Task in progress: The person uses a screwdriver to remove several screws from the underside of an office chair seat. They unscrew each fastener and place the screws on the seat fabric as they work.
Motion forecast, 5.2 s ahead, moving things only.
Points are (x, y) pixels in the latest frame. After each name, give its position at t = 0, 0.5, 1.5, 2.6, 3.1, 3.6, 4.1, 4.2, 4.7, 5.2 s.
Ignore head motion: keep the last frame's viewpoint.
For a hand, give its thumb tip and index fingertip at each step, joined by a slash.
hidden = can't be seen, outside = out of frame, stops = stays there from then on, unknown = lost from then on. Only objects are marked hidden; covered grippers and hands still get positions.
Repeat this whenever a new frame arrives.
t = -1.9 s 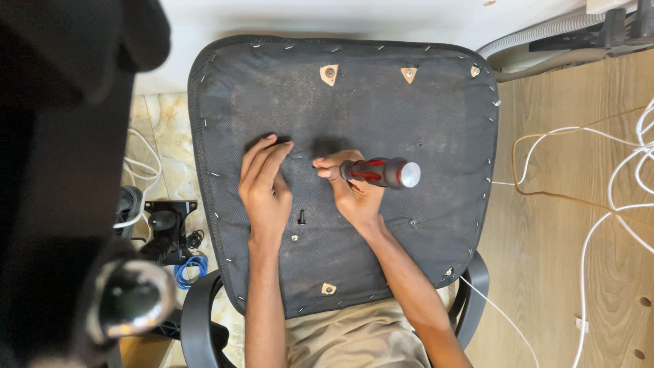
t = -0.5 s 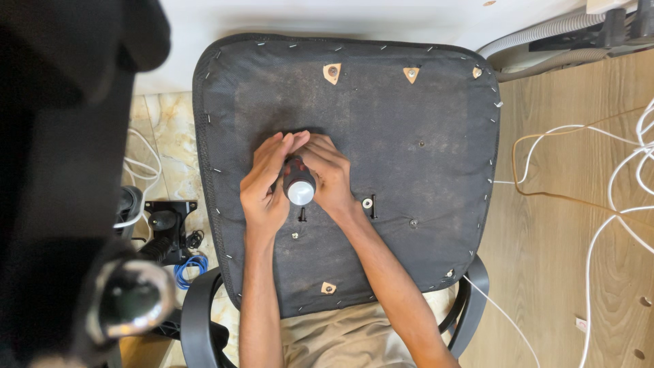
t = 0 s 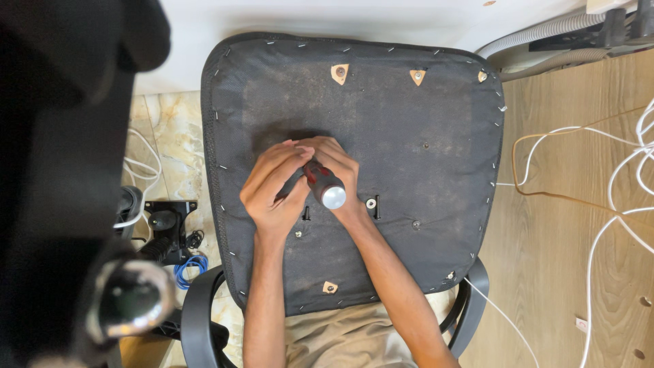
red and black screwdriver: (321, 181) (341, 178) (356, 169) (377, 175) (348, 169) (364, 184) (369, 181) (374, 179) (374, 177) (363, 186)
black fabric office chair seat: (352, 172) (358, 174) (366, 178) stops
left hand: (309, 170)/(305, 153) (327, 175)/(325, 152) (341, 171)/(340, 145) (346, 175)/(359, 150) (332, 170)/(332, 146) (344, 182)/(355, 149) (347, 176)/(341, 155) (352, 182)/(352, 153) (351, 175)/(349, 154) (345, 182)/(358, 155)
right hand: (300, 163)/(299, 151) (314, 162)/(311, 146) (329, 164)/(334, 144) (328, 155)/(333, 142) (334, 151)/(337, 143) (331, 165)/(332, 152) (337, 154)/(338, 146) (337, 152)/(340, 144) (330, 156)/(336, 143) (333, 163)/(336, 154)

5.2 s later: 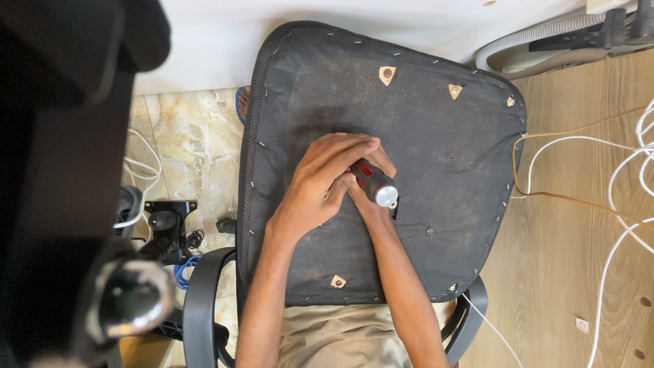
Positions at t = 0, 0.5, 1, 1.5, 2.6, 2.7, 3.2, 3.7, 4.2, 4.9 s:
red and black screwdriver: (372, 180) (356, 176) (381, 173) (377, 181) (377, 168) (366, 166) (382, 173) (378, 180) (370, 174) (372, 174)
left hand: (355, 174)/(371, 147) (341, 170)/(352, 146) (359, 169)/(366, 142) (359, 177)/(372, 149) (357, 165)/(358, 141) (346, 167)/(354, 138) (357, 168)/(370, 141) (359, 180)/(365, 152) (353, 168)/(352, 148) (349, 167)/(353, 147)
right hand: (341, 158)/(345, 149) (337, 151)/(339, 141) (338, 148)/(342, 136) (342, 154)/(344, 142) (338, 146)/(341, 131) (335, 158)/(343, 137) (340, 152)/(346, 142) (344, 149)/(350, 143) (340, 147)/(340, 136) (340, 154)/(342, 141)

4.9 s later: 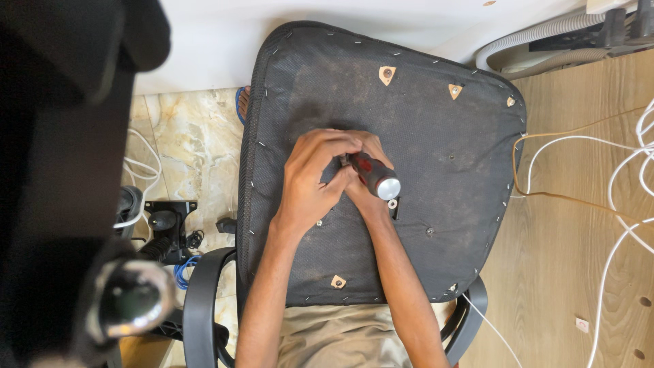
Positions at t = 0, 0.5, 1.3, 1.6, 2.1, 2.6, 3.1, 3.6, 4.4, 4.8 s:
left hand: (349, 167)/(353, 147) (356, 175)/(368, 152) (356, 163)/(358, 140) (355, 173)/(355, 152) (357, 171)/(366, 143) (349, 166)/(349, 145) (357, 168)/(363, 141) (355, 174)/(354, 148) (349, 162)/(348, 142) (346, 162)/(357, 142)

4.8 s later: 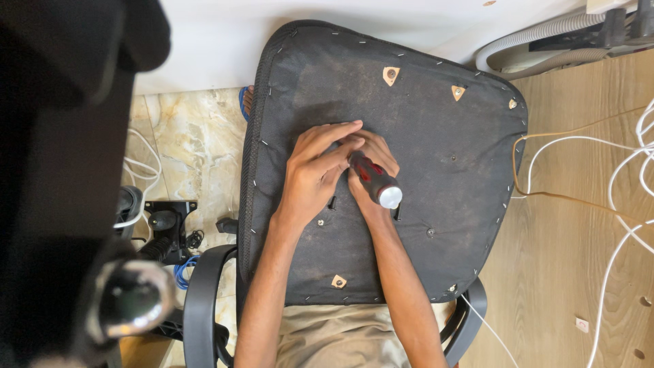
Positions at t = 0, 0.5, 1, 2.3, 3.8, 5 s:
red and black screwdriver: (372, 177) (343, 163) (372, 177) (378, 163) (389, 175) (379, 174)
left hand: (348, 162)/(358, 142) (333, 143)/(338, 135) (348, 155)/(363, 135) (347, 148)/(360, 135) (355, 157)/(363, 144) (352, 154)/(361, 144)
right hand: (351, 149)/(347, 144) (337, 144)/(341, 137) (352, 147)/(348, 146) (350, 145)/(349, 132) (351, 147)/(346, 139) (352, 151)/(349, 138)

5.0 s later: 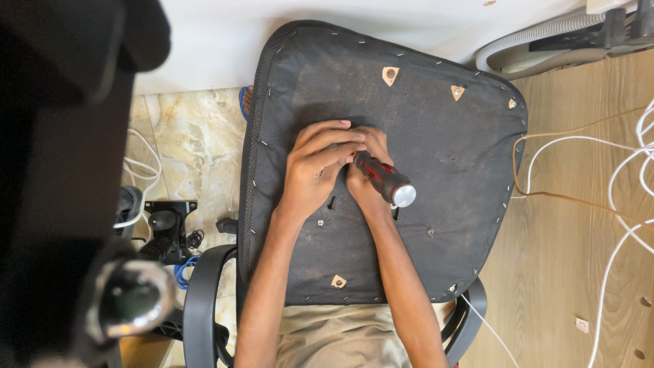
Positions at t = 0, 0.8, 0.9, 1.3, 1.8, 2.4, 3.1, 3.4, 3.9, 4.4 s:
red and black screwdriver: (379, 175) (379, 178) (379, 177) (368, 186) (347, 177) (348, 181) (360, 181) (362, 183) (352, 182) (338, 174)
black fabric office chair seat: (377, 172) (377, 172) (377, 172) (373, 171) (371, 171) (370, 170) (369, 169) (369, 169) (365, 167) (364, 166)
left hand: (352, 155)/(361, 144) (355, 154)/(351, 146) (353, 154)/(350, 146) (346, 160)/(359, 142) (331, 153)/(340, 146) (333, 158)/(343, 139) (337, 153)/(337, 143) (339, 156)/(340, 142) (324, 159)/(342, 142) (322, 149)/(326, 142)
right hand: (352, 151)/(349, 139) (345, 145)/(345, 141) (342, 145)/(344, 143) (341, 148)/(342, 149) (327, 156)/(331, 147) (327, 152)/(332, 147) (323, 149)/(330, 143) (328, 149)/(332, 144) (327, 151)/(328, 154) (312, 157)/(318, 144)

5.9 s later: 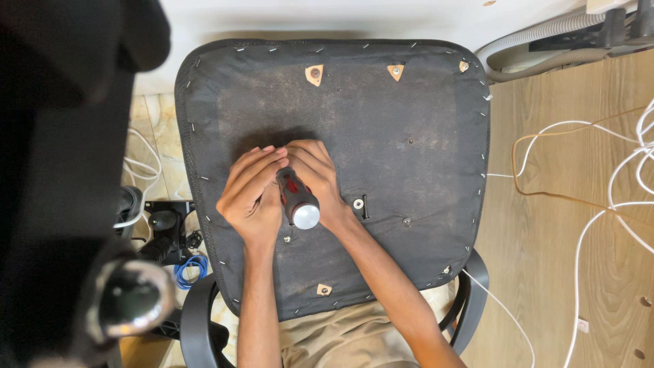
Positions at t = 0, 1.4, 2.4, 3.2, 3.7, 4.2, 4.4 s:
red and black screwdriver: (294, 193) (343, 185) (367, 168) (364, 175) (405, 172) (385, 175) (376, 172)
black fabric office chair seat: (335, 174) (354, 179) (362, 181) stops
left hand: (276, 166)/(284, 157) (317, 165)/(325, 149) (334, 155)/(332, 145) (343, 156)/(342, 145) (355, 168)/(365, 157) (348, 162)/(351, 153) (341, 157)/(342, 146)
right hand: (278, 176)/(279, 161) (324, 163)/(320, 152) (336, 152)/(338, 144) (339, 153)/(345, 143) (353, 153)/(352, 148) (342, 152)/(343, 145) (340, 151)/(344, 143)

